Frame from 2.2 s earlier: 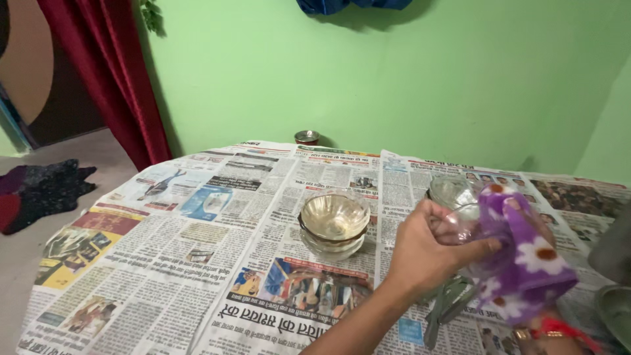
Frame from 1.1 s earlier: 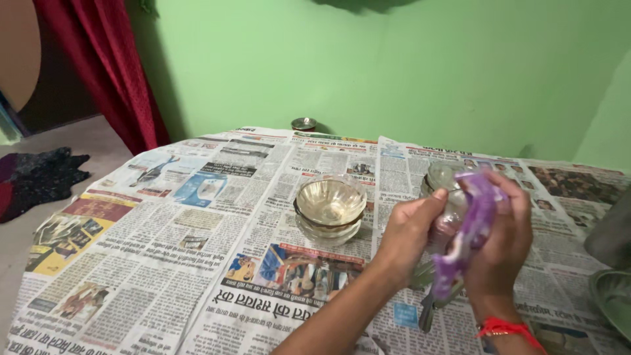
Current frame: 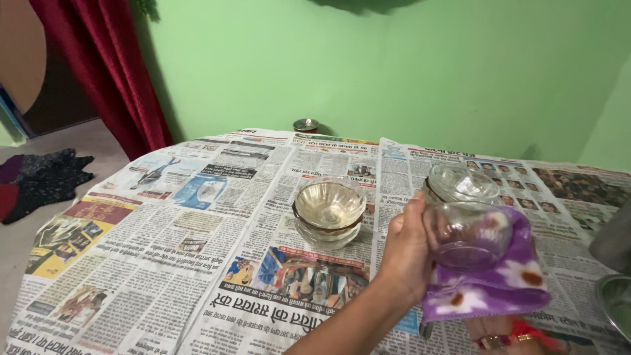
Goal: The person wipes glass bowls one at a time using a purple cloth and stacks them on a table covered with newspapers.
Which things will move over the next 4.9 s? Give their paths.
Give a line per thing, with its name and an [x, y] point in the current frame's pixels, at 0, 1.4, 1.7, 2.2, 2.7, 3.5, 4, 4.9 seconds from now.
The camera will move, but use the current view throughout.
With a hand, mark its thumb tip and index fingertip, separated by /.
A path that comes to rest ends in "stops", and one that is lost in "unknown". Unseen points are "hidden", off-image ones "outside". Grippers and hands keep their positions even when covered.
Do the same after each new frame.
purple floral cloth: [493, 271] [491, 226] [478, 226] [480, 236] [483, 247] [449, 217] [444, 262] [472, 242]
clear glass bowl: [467, 235] [464, 198] [463, 198] [464, 233] [464, 227] [440, 207] [431, 215] [455, 232]
left hand: [421, 192]/[428, 236] [422, 197]/[451, 212] [430, 188]/[465, 203] [458, 206]/[482, 219] [458, 201]/[444, 209] [442, 195]/[446, 187] [449, 214]/[448, 187] [475, 244]/[457, 204]
right hand: [487, 214]/[494, 214] [515, 212]/[522, 195] [477, 229]/[490, 192] [500, 226]/[500, 199] [524, 214]/[509, 212] [456, 218]/[449, 202] [452, 225]/[432, 233] [438, 252]/[441, 238]

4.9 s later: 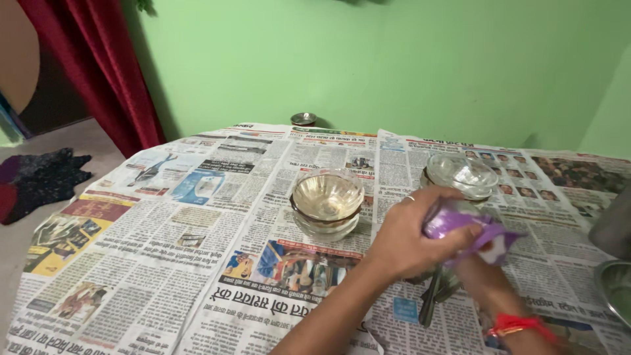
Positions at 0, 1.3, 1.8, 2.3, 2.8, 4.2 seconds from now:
purple floral cloth: [471, 232] [477, 237] [577, 224] [552, 221] [546, 218] [489, 239]
clear glass bowl: [454, 222] [466, 227] [393, 121] [382, 162] hidden [382, 184]
clear glass bowl: [461, 175] [461, 175] [461, 175] [461, 175] [461, 175] [478, 180]
left hand: [473, 232]/[455, 193] [480, 246]/[462, 194] [386, 99]/[374, 89] [414, 175]/[388, 160] [389, 182]/[387, 180] [477, 193]/[468, 192]
right hand: [437, 242]/[440, 228] [484, 207]/[441, 206] [605, 233]/[571, 198] [569, 215]/[535, 201] [553, 203]/[537, 210] [524, 183]/[513, 203]

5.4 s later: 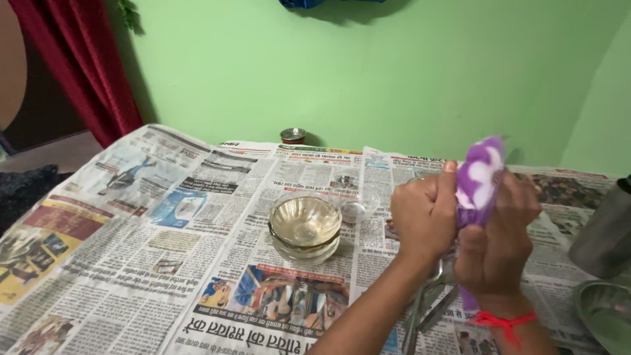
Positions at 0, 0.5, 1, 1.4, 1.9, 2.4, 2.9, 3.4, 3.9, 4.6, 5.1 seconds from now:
purple floral cloth: [478, 192] [493, 245] [492, 254] [477, 290] [490, 255] [504, 257] [509, 255] [506, 259] [492, 247] [494, 186] [490, 210]
clear glass bowl: hidden [477, 220] [481, 224] [480, 224] [480, 223] [489, 224] [500, 224] [498, 220] [491, 202] [467, 207] [460, 194]
left hand: [452, 162]/[450, 208] [463, 165]/[461, 223] [471, 171]/[476, 203] [522, 193]/[497, 221] [463, 166]/[457, 211] [489, 176]/[485, 209] [521, 196]/[500, 221] [506, 188]/[465, 216] [458, 152]/[474, 178] [450, 154]/[479, 177] [438, 155]/[461, 155]
right hand: [482, 229]/[478, 188] [550, 217]/[533, 218] [560, 215]/[547, 213] [514, 197]/[511, 224] [571, 216]/[543, 222] [560, 201]/[552, 203] [580, 211]/[561, 209] [568, 204]/[551, 201] [565, 196]/[535, 183] [502, 204]/[500, 165] [508, 201]/[501, 168]

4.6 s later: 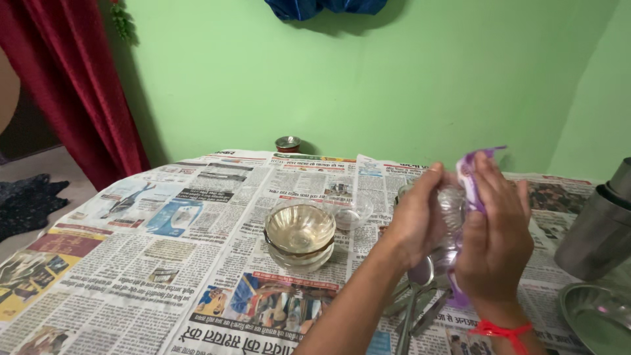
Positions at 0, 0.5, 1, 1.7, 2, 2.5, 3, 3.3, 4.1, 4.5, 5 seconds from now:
purple floral cloth: [471, 192] [472, 214] [464, 188] [507, 222] [501, 221] [496, 222] [512, 222] [528, 218] [509, 222] [484, 272] [503, 232]
clear glass bowl: [451, 212] [444, 200] [456, 205] [472, 212] [465, 198] [485, 205] [507, 211] [498, 208] [501, 215] [492, 217] [470, 202]
left hand: [434, 162]/[462, 183] [422, 164]/[445, 163] [432, 165]/[496, 188] [438, 176]/[496, 180] [415, 168]/[477, 162] [483, 169]/[490, 180] [529, 220]/[511, 159] [527, 208]/[502, 157] [505, 198]/[510, 166] [483, 178]/[481, 166] [494, 185]/[458, 189]
right hand: [479, 209]/[476, 173] [488, 206]/[482, 175] [466, 218]/[453, 182] [541, 212]/[511, 194] [516, 215]/[506, 188] [503, 204]/[505, 181] [545, 218]/[514, 201] [523, 198]/[532, 190] [561, 206]/[523, 184] [564, 203]/[536, 199] [577, 207]/[526, 220]

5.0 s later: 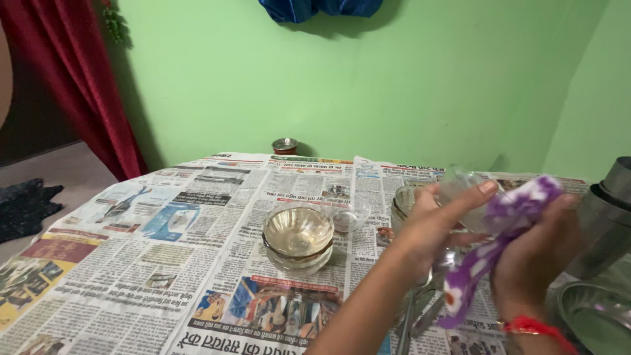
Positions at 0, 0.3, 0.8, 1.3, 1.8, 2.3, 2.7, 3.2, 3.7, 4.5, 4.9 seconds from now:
purple floral cloth: [498, 232] [522, 237] [484, 192] [439, 168] [443, 183] [431, 194] [432, 186] [446, 190] [430, 216] [448, 199] [452, 197]
clear glass bowl: [465, 202] [461, 196] [453, 198] [430, 172] [431, 181] [427, 186] [435, 183] [443, 190] [425, 197] [448, 193] [452, 190]
left hand: [489, 185]/[454, 189] [491, 194]/[453, 158] [476, 202]/[446, 168] [422, 169]/[424, 146] [425, 174]/[433, 156] [422, 172]/[431, 160] [447, 199]/[434, 147] [444, 220]/[429, 151] [428, 173]/[435, 159] [439, 187]/[437, 170] [430, 178]/[425, 163]
right hand: [571, 207]/[521, 220] [574, 211]/[556, 212] [505, 207]/[483, 194] [437, 184]/[459, 167] [441, 196]/[450, 179] [424, 203]/[436, 180] [434, 204]/[435, 181] [467, 196]/[445, 176] [444, 191]/[423, 181] [443, 215]/[449, 175] [453, 206]/[447, 175]

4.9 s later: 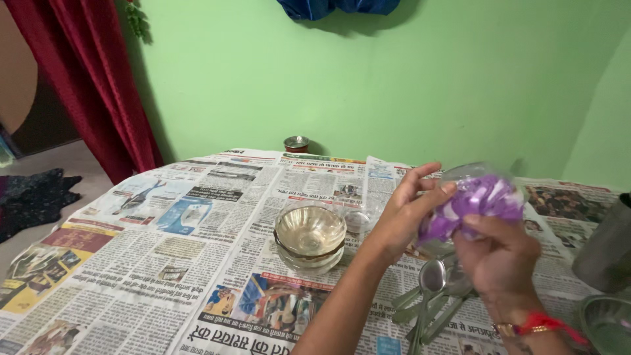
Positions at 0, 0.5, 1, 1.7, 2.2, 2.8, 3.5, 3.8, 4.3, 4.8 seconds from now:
purple floral cloth: [473, 205] [463, 211] [439, 205] [480, 226] [470, 190] [513, 189] [494, 190] [481, 191] [490, 191] [462, 209]
clear glass bowl: [473, 197] [463, 199] [452, 190] [459, 191] [454, 190] [465, 196] [449, 204] [449, 215] [442, 202] [433, 207]
left hand: [450, 184]/[444, 168] [460, 193]/[448, 175] [467, 201]/[445, 152] [446, 189]/[435, 162] [471, 218]/[449, 165] [462, 207]/[466, 192] [429, 177]/[448, 201] [433, 193]/[456, 206] [420, 171]/[450, 186] [410, 169]/[429, 188]
right hand: [474, 214]/[468, 182] [503, 215]/[470, 178] [455, 210]/[436, 190] [506, 190]/[488, 190] [458, 210]/[455, 184] [534, 186]/[501, 161] [494, 193]/[479, 172] [472, 196]/[478, 170] [489, 200]/[478, 174] [468, 230]/[502, 154]

